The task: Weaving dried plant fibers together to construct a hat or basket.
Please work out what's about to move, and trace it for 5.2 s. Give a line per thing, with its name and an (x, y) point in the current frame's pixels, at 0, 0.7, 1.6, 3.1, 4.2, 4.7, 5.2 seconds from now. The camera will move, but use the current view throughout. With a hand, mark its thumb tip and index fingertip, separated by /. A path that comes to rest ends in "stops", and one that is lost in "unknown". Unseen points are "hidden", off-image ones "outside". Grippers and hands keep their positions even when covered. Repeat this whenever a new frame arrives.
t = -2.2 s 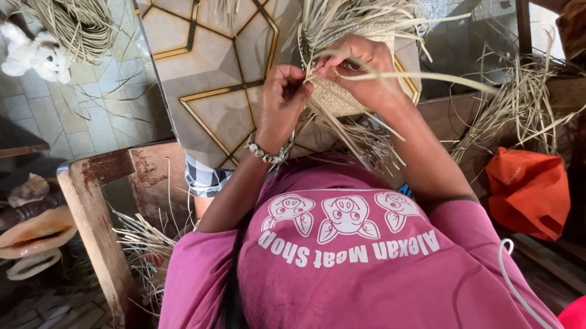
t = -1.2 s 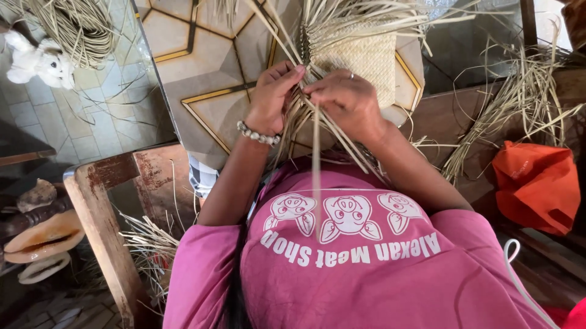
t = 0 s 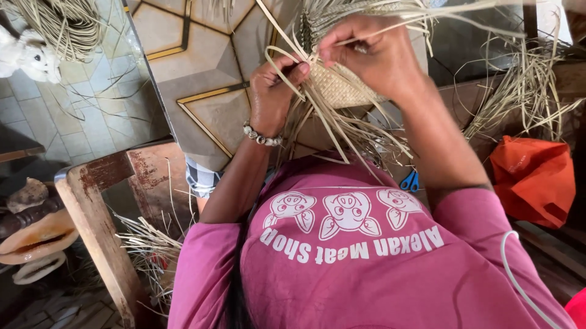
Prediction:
left hand: (309, 67)/(307, 63) (304, 65)/(302, 63) (305, 64)/(303, 60) (317, 72)/(305, 63) (318, 75)/(313, 69) stops
right hand: (320, 48)/(323, 51) (305, 47)/(308, 50) (305, 43)/(303, 42) (304, 43)/(305, 45) (305, 49)/(304, 51) (311, 49)/(309, 52) (313, 53)/(307, 59)

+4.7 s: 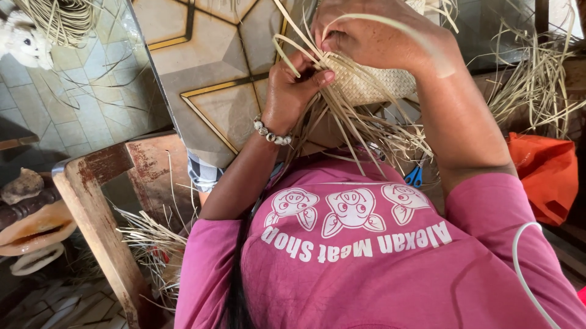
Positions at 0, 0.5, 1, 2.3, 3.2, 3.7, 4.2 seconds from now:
partly woven straw basket with loose fiber ends: (366, 58) (367, 58) (366, 60) (372, 60) (377, 58) (377, 63) (408, 57)
left hand: (334, 71)/(327, 68) (334, 73)/(327, 61) (335, 73)/(323, 63) (322, 69)/(321, 65) (336, 71)/(328, 67) (333, 72)/(327, 80) (384, 46)/(387, 19)
right hand: (326, 42)/(324, 45) (328, 46)/(321, 52) (330, 46)/(327, 48) (332, 28)/(327, 27) (395, 211)/(383, 225) (467, 203)/(400, 229) (423, 9)/(416, 10)

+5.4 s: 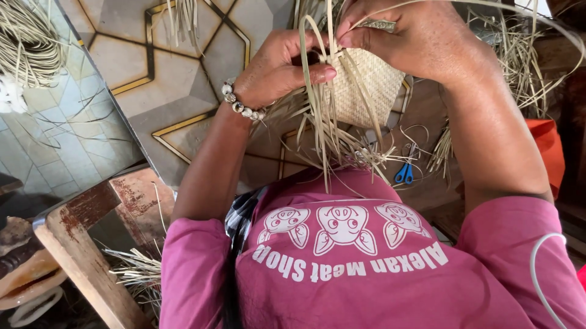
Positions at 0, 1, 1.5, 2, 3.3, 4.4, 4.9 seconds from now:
left hand: (334, 73)/(335, 59) (338, 77)/(342, 64) (339, 79)/(347, 60) (342, 81)/(352, 62) (341, 82)/(354, 53) (344, 75)/(345, 53) (345, 73)/(340, 57)
right hand: (338, 39)/(339, 36) (344, 45)/(340, 44) (341, 45)/(342, 43) (347, 53)/(343, 48) (345, 45)/(357, 52) (343, 43)/(338, 45) (350, 43)/(341, 45)

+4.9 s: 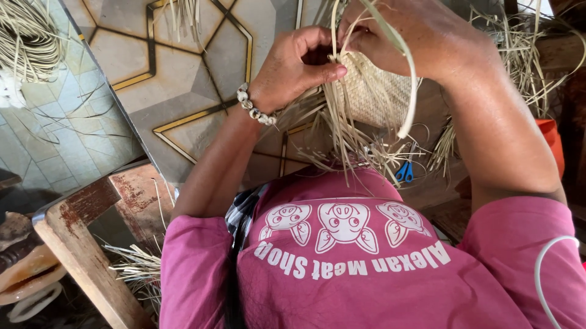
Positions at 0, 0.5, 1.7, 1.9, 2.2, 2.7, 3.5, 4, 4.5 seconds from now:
partly woven straw basket with loose fiber ends: (375, 78) (380, 84) (385, 80) (385, 80) (383, 79) (388, 83) (435, 90) (442, 101) (427, 105)
left hand: (347, 70)/(342, 54) (354, 82)/(349, 65) (351, 75)/(351, 55) (350, 76)/(350, 58) (347, 74)/(348, 53) (353, 82)/(339, 45) (417, 72)/(423, 82) (425, 87)/(429, 100) (412, 86)/(420, 102)
right hand: (353, 40)/(344, 41) (347, 59)/(357, 62) (352, 55)/(347, 57) (344, 57)/(343, 65) (342, 48)/(340, 57) (368, 27)/(356, 26) (438, 66)/(435, 64) (440, 81)/(438, 88) (434, 87)/(421, 92)

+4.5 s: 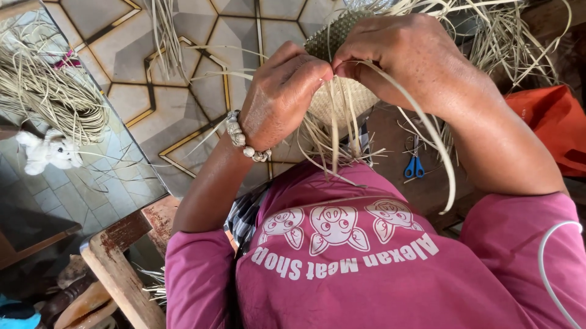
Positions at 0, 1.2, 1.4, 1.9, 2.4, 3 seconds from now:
partly woven straw basket with loose fiber ends: (342, 77) (349, 74) (348, 73) (342, 79) (324, 80) (309, 73)
left hand: (321, 64)/(327, 74) (327, 68)/(330, 72) (325, 67)/(328, 70) (324, 74)/(321, 63) (289, 61)/(274, 33) (271, 63)/(250, 37)
right hand: (349, 63)/(336, 68) (348, 61)/(334, 57) (350, 59)/(334, 61) (336, 57)/(335, 63) (301, 75)/(299, 59) (269, 66)/(271, 73)

